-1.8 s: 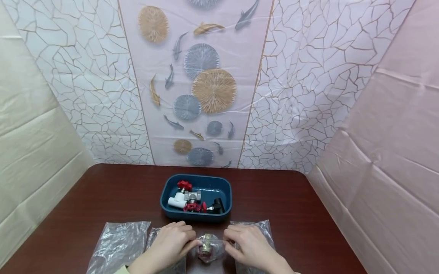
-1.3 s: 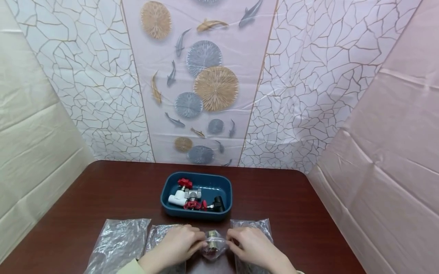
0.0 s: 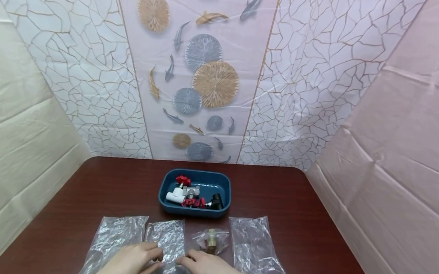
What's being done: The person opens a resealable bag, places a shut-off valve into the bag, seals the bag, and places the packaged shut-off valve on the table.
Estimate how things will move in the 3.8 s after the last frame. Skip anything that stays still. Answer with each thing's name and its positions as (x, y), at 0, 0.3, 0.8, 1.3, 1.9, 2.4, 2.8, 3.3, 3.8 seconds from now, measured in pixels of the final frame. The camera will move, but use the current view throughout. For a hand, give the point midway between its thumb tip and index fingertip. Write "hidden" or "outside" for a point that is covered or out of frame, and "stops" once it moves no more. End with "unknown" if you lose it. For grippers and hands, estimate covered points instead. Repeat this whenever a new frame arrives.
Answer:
small clear resealable bag: (165, 246) (165, 246) (164, 246) (165, 246) (177, 235) (182, 233) (181, 235) (178, 233) (177, 213)
left hand: (168, 262) outside outside (167, 270) (175, 217) unknown
right hand: (183, 271) outside outside (184, 264) (194, 211) (189, 219) (188, 218) (190, 216) (198, 219)

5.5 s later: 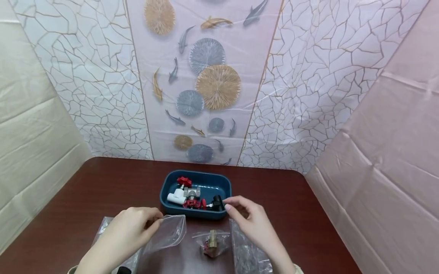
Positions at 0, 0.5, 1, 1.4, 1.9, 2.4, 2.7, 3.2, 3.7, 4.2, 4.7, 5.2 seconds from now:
small clear resealable bag: hidden (162, 235) (162, 238) (162, 241) (161, 243) (162, 245) (162, 244) (163, 244) (167, 240) (174, 230) (180, 228) (180, 228)
black shut-off valve with red handwheel: (214, 203) (214, 203) (214, 203) (212, 204) (210, 202) (205, 198) (204, 197) (204, 195) (207, 193) (216, 171) (216, 171) (200, 190)
right hand: (229, 202) (224, 187) (218, 194) (221, 202) (214, 195) (207, 195) (206, 192) (207, 196) (209, 189) (218, 169) (218, 169) (201, 187)

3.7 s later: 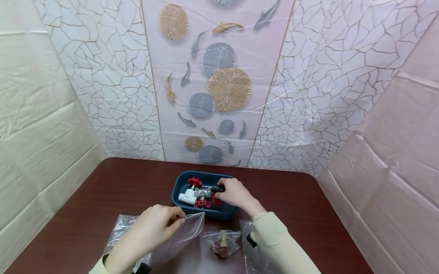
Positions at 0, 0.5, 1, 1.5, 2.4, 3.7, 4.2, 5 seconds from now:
small clear resealable bag: (180, 237) (186, 229) (192, 226) (192, 226) (187, 230) (187, 229) (182, 230) (175, 234)
black shut-off valve with red handwheel: (217, 193) (228, 172) (229, 171) (214, 189) (204, 206) (198, 211) (193, 218) (185, 227)
left hand: (191, 217) (197, 211) (202, 209) (202, 210) (196, 205) (195, 201) (195, 204) (191, 212)
right hand: (220, 189) (229, 170) (229, 170) (213, 187) (205, 203) (197, 209) (193, 216) (185, 223)

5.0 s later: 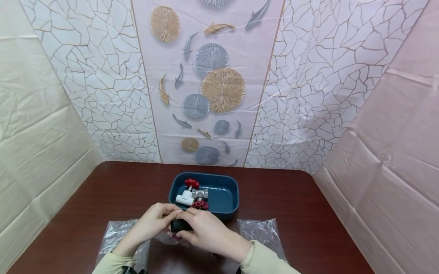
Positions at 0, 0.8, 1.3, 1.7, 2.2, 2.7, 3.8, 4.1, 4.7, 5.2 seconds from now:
small clear resealable bag: (171, 236) (170, 239) (174, 240) (179, 238) (181, 237) stops
black shut-off valve with red handwheel: (180, 228) (179, 232) (179, 233) (182, 234) (184, 236) stops
left hand: (188, 213) (187, 218) (186, 218) (188, 219) (183, 223) (181, 229) (183, 228) (183, 228) (192, 228) (193, 235)
right hand: (182, 224) (184, 231) (187, 224) (190, 223) (194, 224) (195, 226) (200, 235) stops

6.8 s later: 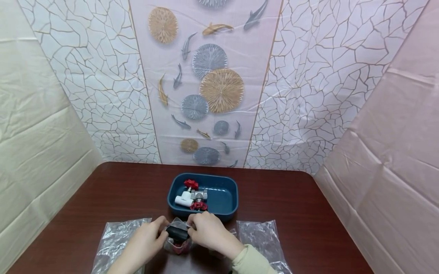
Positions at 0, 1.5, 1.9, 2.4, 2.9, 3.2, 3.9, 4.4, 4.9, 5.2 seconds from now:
left hand: (173, 228) (174, 219) (176, 219) (180, 228) (176, 230) (174, 231) (170, 231) stops
right hand: (194, 227) (195, 213) (199, 214) (199, 218) (200, 221) (203, 223) (202, 229) (205, 229) stops

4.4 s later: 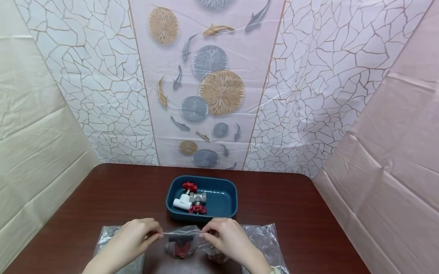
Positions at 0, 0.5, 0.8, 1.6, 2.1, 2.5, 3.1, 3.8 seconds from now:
small clear resealable bag: (182, 242) (181, 243) (181, 243) (191, 244) (192, 246) (192, 246) (188, 245) (185, 244)
left hand: (168, 235) (167, 238) (167, 238) (201, 238) (200, 239) (199, 239) (193, 237) (185, 234)
right hand: (205, 233) (206, 234) (206, 235) (202, 239) (203, 239) (205, 241) stops

